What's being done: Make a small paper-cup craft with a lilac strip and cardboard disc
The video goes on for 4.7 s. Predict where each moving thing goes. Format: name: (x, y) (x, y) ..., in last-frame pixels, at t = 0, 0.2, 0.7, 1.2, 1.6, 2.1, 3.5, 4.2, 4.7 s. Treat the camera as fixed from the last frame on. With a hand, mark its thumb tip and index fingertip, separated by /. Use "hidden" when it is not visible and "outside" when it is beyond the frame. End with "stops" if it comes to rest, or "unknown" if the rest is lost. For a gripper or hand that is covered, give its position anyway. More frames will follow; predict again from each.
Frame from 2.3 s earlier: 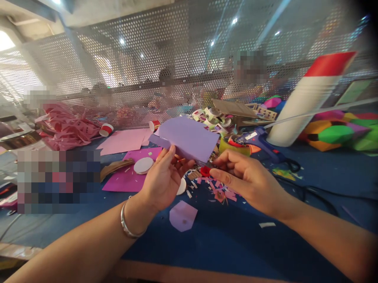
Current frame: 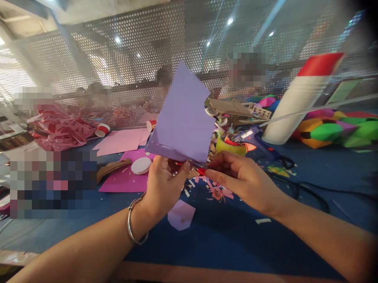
lilac paper sheet: (184, 116) (188, 114) (182, 147) (182, 137) (201, 119) (201, 116) (181, 120) (212, 96) (203, 106)
left hand: (193, 162)/(188, 153) (195, 161)/(190, 154) (205, 166)/(202, 163) (199, 167)/(200, 167) (191, 154)/(197, 159) (196, 158)/(199, 166) (188, 153)/(185, 151) (196, 158)/(197, 159) (198, 159)/(199, 162)

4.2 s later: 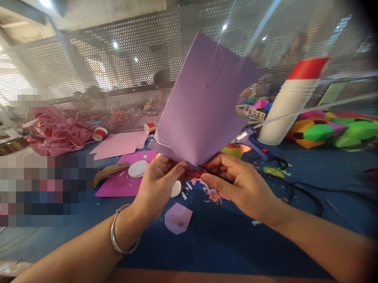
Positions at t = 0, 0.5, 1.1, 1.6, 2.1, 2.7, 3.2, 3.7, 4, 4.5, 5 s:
lilac paper sheet: (205, 101) (197, 110) (201, 112) (202, 116) (207, 116) (206, 120) (186, 153) (184, 151) stops
left hand: (191, 161)/(192, 161) (193, 162)/(194, 164) (188, 159)/(190, 168) (192, 161)/(196, 169) (198, 168)/(204, 177) (193, 165)/(197, 173) (199, 169)/(201, 176) (203, 169)/(205, 178) (204, 172)/(204, 178) (193, 164)/(192, 165) (194, 164)/(190, 168)

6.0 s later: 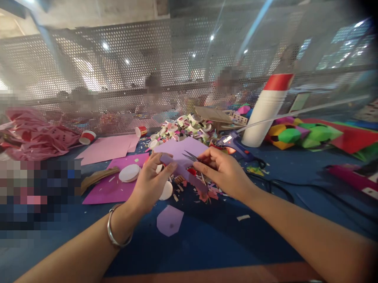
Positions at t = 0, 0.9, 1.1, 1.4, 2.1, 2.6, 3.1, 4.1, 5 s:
lilac paper sheet: (181, 149) (122, 160) stops
long lilac paper strip: (186, 173) (150, 148) (156, 160) (159, 170) (158, 173) (170, 184) (176, 189) (187, 195) (193, 201)
red-handled thread snips: (197, 160) (197, 188) (197, 186) (196, 187) (203, 194) (199, 189) (194, 176) (193, 168) (195, 173)
left hand: (176, 162)/(177, 162) (145, 143)/(140, 145) (151, 153)/(150, 151) (160, 163)/(157, 157) (157, 156)/(164, 156) (170, 155)/(177, 159) (171, 163)/(182, 171) (182, 168)/(189, 179) (194, 177)/(204, 193)
right hand: (194, 165)/(199, 163) (195, 194)/(202, 190) (196, 191)/(202, 187) (188, 188)/(186, 182) (196, 174)/(197, 179) (198, 196)/(202, 194) (196, 179)/(200, 183) (194, 169)/(192, 167) (195, 172)/(193, 174)

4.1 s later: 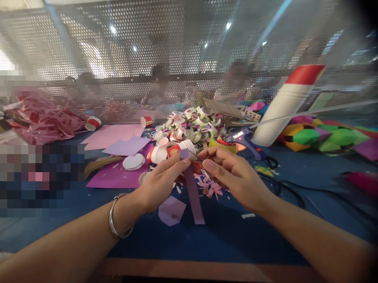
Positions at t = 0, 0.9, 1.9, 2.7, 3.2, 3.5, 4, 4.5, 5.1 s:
long lilac paper strip: (193, 187) (199, 194) (169, 192) (173, 147) (171, 143) (174, 145) (175, 146) (168, 145) (173, 149)
red-handled thread snips: (202, 160) (204, 165) (204, 163) (205, 161) (209, 153) (210, 153) (210, 154) (202, 164) (200, 167)
left hand: (190, 159)/(195, 171) (202, 170)/(211, 187) (195, 171)/(189, 187) (167, 137)/(164, 141) (165, 139)/(161, 140) (168, 141)/(162, 143) (166, 141)/(164, 142) (164, 138)/(162, 137) (168, 141)/(166, 140)
right hand: (203, 161)/(200, 160) (204, 164)/(201, 167) (203, 165)/(204, 168) (203, 162)/(204, 164) (210, 155)/(208, 161) (210, 154)/(207, 160) (210, 155)/(209, 162) (199, 166)/(202, 171) (197, 170)/(201, 175)

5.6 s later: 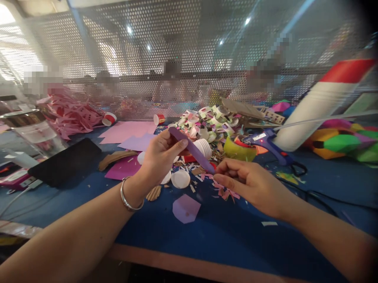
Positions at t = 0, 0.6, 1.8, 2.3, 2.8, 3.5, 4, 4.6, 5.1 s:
long lilac paper strip: (193, 149) (206, 158) (211, 160) (216, 165) (199, 159) (197, 161) (208, 169) (194, 167) (193, 211)
short lilac paper piece: hidden hidden hidden hidden hidden hidden hidden (199, 137) (194, 166)
red-handled thread snips: (217, 171) (226, 164) (228, 165) (224, 161) (219, 161) (216, 164) (216, 170) (218, 170) (217, 196)
left hand: (189, 139)/(188, 139) (211, 157)/(202, 148) (128, 175)/(129, 165) (216, 161)/(218, 167) (204, 159)/(204, 157) (199, 165)/(202, 145) (203, 176)/(217, 154) (199, 166)/(203, 142) (194, 200)/(201, 172)
right hand: (212, 178)/(218, 181) (215, 170)/(214, 170) (214, 169)/(215, 172) (214, 170)/(215, 172) (218, 163)/(216, 173) (213, 167)/(215, 177) (213, 171)/(213, 178) (214, 173)/(218, 184) (212, 201)/(220, 199)

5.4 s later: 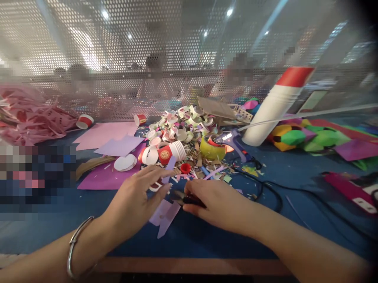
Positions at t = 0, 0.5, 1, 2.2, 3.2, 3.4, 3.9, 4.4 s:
short lilac paper piece: (169, 169) (161, 159) (157, 163) hidden hidden hidden hidden hidden
blue pen: (207, 173) (207, 173) (207, 173) (196, 173) (226, 166) (232, 168) (220, 203) (206, 212)
left hand: (169, 185)/(176, 174) (164, 162)/(162, 156) (161, 162)/(157, 165) (182, 240)/(196, 229) (184, 252)/(195, 233) (187, 259)/(190, 246) (192, 256)/(199, 246) (192, 254)/(195, 252)
right hand: (187, 205)/(191, 199) (228, 142)/(236, 143) (224, 147)/(236, 150) (219, 183)/(207, 184) (243, 167)/(238, 166) (255, 162)/(245, 159) (239, 209)/(235, 204) (221, 226)/(214, 218)

